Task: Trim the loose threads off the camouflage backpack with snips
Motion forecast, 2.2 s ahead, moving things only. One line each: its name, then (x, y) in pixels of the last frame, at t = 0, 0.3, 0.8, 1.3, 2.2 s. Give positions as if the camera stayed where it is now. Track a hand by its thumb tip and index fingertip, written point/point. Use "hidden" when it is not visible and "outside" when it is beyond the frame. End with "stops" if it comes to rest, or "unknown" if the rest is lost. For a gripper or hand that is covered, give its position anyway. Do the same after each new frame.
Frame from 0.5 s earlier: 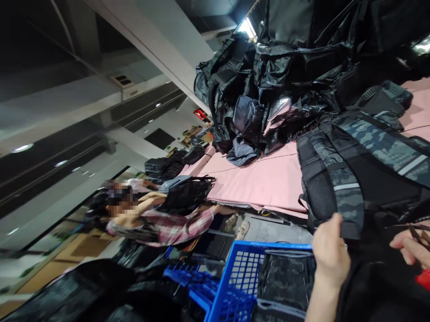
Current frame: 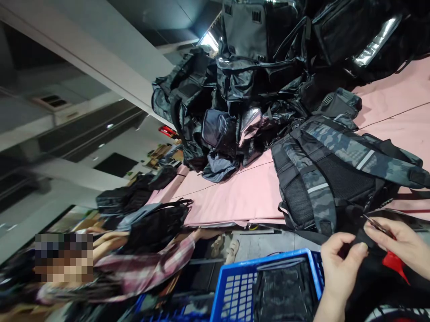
red-handled thread snips: (390, 250) (389, 240) (387, 239) (390, 242) (406, 249)
black backpack webbing strap: (361, 238) (353, 231) (349, 229) (351, 231) (361, 239)
left hand: (292, 247)/(292, 248) (279, 234)/(281, 234) (277, 234)/(278, 233) (277, 235)/(278, 236) (283, 235)/(289, 250)
right hand: (293, 234)/(295, 239) (305, 244)/(300, 228) (306, 245)/(301, 235) (308, 245)/(302, 237) (320, 250)/(317, 238)

